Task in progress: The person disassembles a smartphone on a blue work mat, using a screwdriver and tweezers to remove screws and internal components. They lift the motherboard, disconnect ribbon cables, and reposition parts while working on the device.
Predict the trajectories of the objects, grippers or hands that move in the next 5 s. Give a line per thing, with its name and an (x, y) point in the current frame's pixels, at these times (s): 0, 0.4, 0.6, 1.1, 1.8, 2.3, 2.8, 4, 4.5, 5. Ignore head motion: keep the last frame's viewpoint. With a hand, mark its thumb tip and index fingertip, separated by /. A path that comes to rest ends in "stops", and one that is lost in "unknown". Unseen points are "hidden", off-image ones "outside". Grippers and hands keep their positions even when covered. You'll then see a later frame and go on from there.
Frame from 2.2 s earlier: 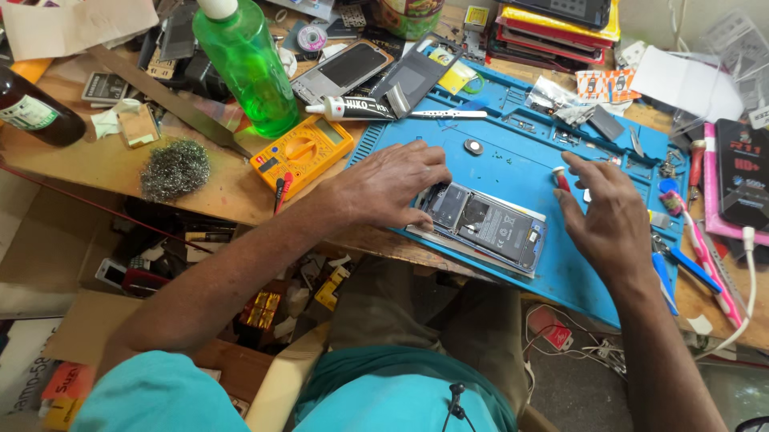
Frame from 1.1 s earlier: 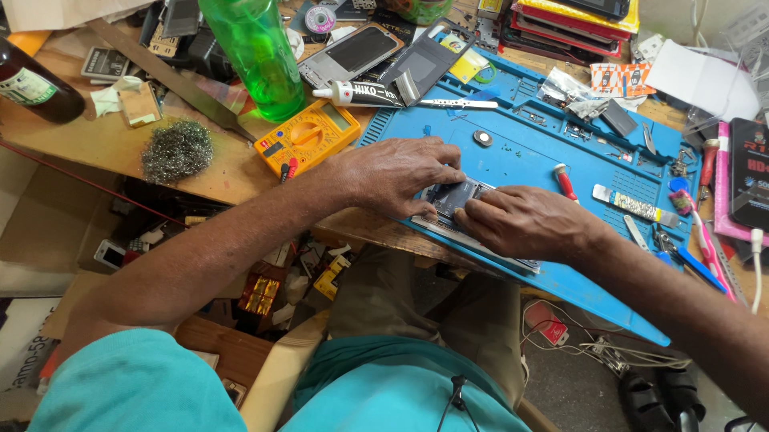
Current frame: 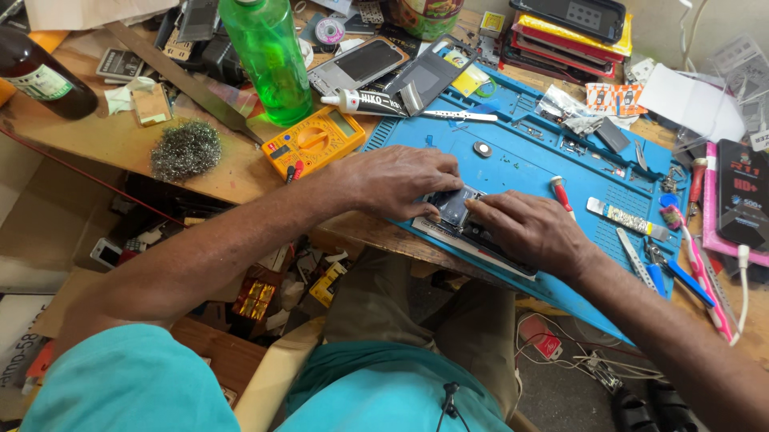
opened smartphone with exposed battery: (469, 218) (478, 218) (482, 220) (481, 219) (507, 239) stops
small dark motherboard cover: (452, 208) (458, 209) (457, 205) (457, 206) (472, 217) stops
left hand: (431, 221)/(457, 188) (440, 217)/(461, 185) (438, 225)/(459, 181) (437, 226)/(459, 180) (448, 234)/(480, 177) (449, 234)/(477, 175) (455, 233)/(472, 175) (447, 236)/(459, 174) (450, 239)/(465, 183) (446, 247)/(458, 191)
right hand: (489, 229)/(468, 203) (464, 235)/(475, 191) (464, 237)/(475, 191) (466, 239)/(482, 192) (581, 240)/(598, 209) (670, 286)/(671, 268) (670, 299)/(682, 264) (573, 191)/(575, 178) (603, 235)/(605, 217) (752, 267)/(746, 254)

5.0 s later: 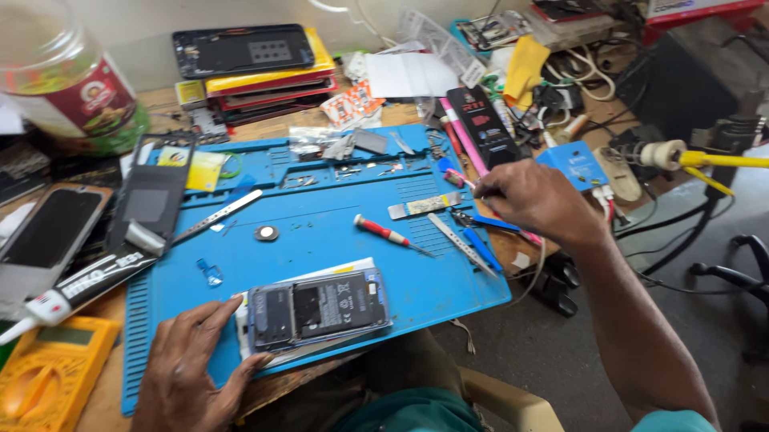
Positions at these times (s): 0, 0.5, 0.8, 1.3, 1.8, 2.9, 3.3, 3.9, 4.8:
opened smartphone with exposed battery: (317, 310) (317, 310) (317, 310) (317, 310) (317, 310) (317, 310) (317, 310) (315, 314) (293, 320)
silver perforated tweezers: (460, 244) (460, 244) (460, 244) (460, 244) (467, 275) (451, 227) (375, 264) (358, 275) (294, 300)
pink and white toothbrush: (471, 186) (484, 190) (486, 197) (486, 200) (485, 214) stops
blue-handled flush cutters: (481, 234) (481, 234) (469, 217) (463, 222) (448, 229) stops
left hand: (266, 359)/(238, 295) (257, 356)/(232, 298) (257, 354)/(236, 294) (258, 354)/(237, 293) (270, 352)/(245, 292) (268, 366)/(244, 295) (266, 366)/(245, 302) (271, 355)/(242, 299) (258, 373)/(235, 305)
right hand: (489, 202)/(481, 191) (500, 225)/(494, 206) (488, 220)/(487, 199) (492, 209)/(492, 199) (436, 236)/(428, 221) (457, 251)/(456, 218) (346, 287)/(346, 270) (327, 293)/(318, 280) (283, 354)/(279, 312)

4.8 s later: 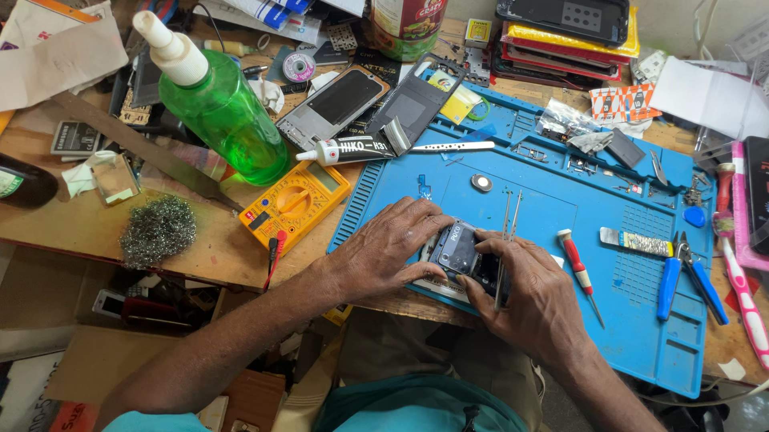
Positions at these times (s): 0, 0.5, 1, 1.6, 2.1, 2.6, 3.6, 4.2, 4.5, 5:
opened smartphone with exposed battery: (481, 262) (480, 264) (483, 262) (490, 268) (478, 273) (485, 277) stops
small dark motherboard cover: (455, 248) (457, 250) (458, 247) (468, 244) (464, 234) (474, 227) (477, 222) (484, 220) (471, 214) (426, 183)
silver perforated tweezers: (506, 246) (502, 248) (505, 248) (540, 259) (554, 286) (608, 260) (602, 249) (612, 251) (644, 245) (631, 283)
flat white packaging box: (447, 284) (447, 284) (447, 284) (449, 281) (445, 271) (523, 274) stops
left hand: (442, 283)/(452, 221) (432, 273)/(453, 223) (439, 270)/(451, 236) (440, 297)/(445, 238) (430, 224)/(464, 201) (468, 250)/(457, 214) (467, 247)/(455, 208) (470, 244)/(458, 208) (471, 217)/(461, 206) (419, 160)/(413, 160)
right hand: (466, 282)/(485, 248) (465, 284)/(482, 250) (463, 284)/(482, 245) (485, 309)/(509, 256) (468, 327)/(511, 261) (561, 260)/(547, 235) (527, 250)/(520, 233) (531, 259)/(523, 238) (569, 245)/(557, 228) (625, 258)/(624, 254)

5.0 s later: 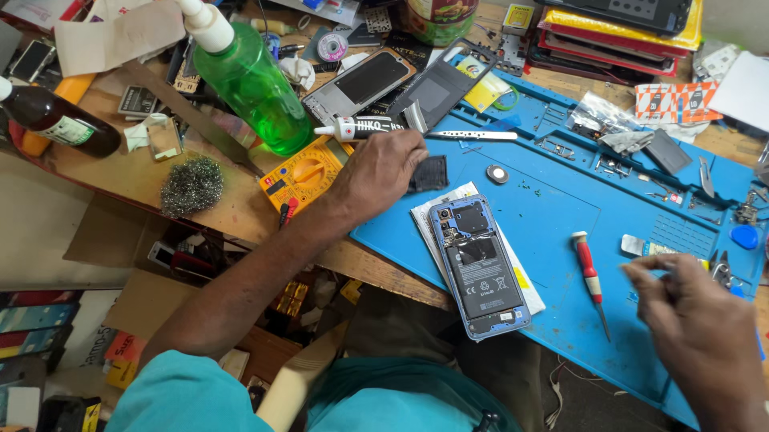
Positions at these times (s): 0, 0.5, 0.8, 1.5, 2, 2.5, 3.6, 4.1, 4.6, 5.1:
small dark motherboard cover: (428, 174) (405, 180) stops
red and white screwdriver: (589, 274) (589, 274) (589, 274) (589, 274) (614, 265) (621, 183) (519, 205) (512, 202) stops
silver perforated tweezers: (600, 281) (558, 315) stops
left hand: (426, 151)/(420, 151) (404, 224)/(428, 206) (400, 245)/(423, 224) (410, 259)/(429, 229) (406, 260)/(427, 229) (422, 291)/(445, 246) (426, 283)/(441, 240) stops
right hand: (641, 274)/(644, 270) (456, 323)/(495, 269) (475, 325)/(501, 267) (507, 316)/(499, 256) (618, 291)/(631, 252) (598, 195)/(692, 140) (500, 214)/(557, 167) (494, 213)/(545, 167) stops

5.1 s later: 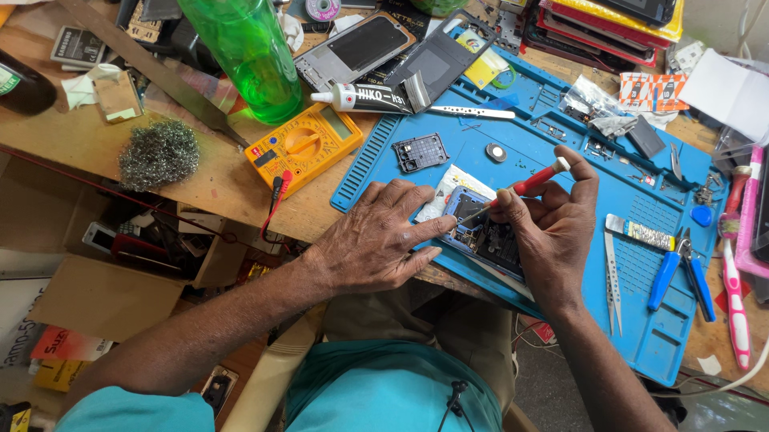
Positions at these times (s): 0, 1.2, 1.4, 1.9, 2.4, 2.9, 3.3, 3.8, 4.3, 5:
red and white screwdriver: (526, 185) (515, 205) (509, 216) (496, 216) (491, 207) (461, 218) (479, 208) (489, 208) (484, 208) (496, 209)
left hand: (433, 258)/(449, 221) (434, 256)/(452, 219) (435, 255)/(453, 220) (435, 256)/(452, 222) (430, 257)/(446, 225) (435, 252)/(440, 230) (436, 251)/(441, 230) (433, 251)/(439, 226) (437, 251)/(442, 226) (445, 247)/(451, 223)
right hand: (505, 195)/(557, 149) (492, 215)/(550, 172) (487, 225)/(539, 186) (477, 222)/(516, 184) (473, 213)/(478, 181) (476, 217)/(467, 183) (478, 209)/(480, 169) (476, 214)/(477, 175) (477, 219)/(479, 182) (483, 215)/(492, 168)

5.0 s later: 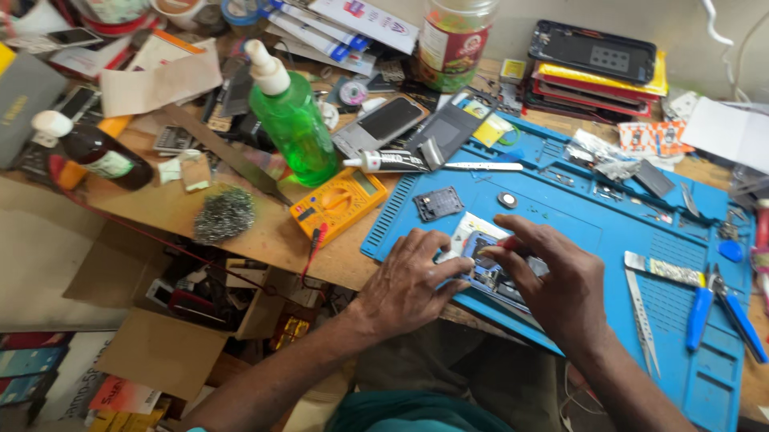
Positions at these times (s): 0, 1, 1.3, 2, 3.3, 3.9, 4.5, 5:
opened smartphone with exposed battery: (502, 275) (529, 288) stops
small dark motherboard cover: (439, 204) (448, 205) (453, 206) (477, 220) (494, 268) (485, 259) (487, 263) (459, 210)
red and white screwdriver: (505, 245) (636, 274) (625, 276) (543, 276) (596, 267) (609, 235) (603, 222) (586, 213)
left hand: (466, 284)/(470, 262) (441, 224)/(441, 195) (441, 224)/(444, 181) (454, 226)/(462, 217) (480, 294)/(500, 253) (470, 285)/(489, 236) (468, 288)/(492, 235) (457, 239)/(448, 184)
right hand: (497, 252)/(498, 211) (626, 269)/(682, 228) (617, 271)/(634, 233) (532, 252)/(520, 240) (581, 236)/(566, 237) (602, 241)/(642, 188) (591, 226)/(639, 183) (574, 219)/(624, 180)

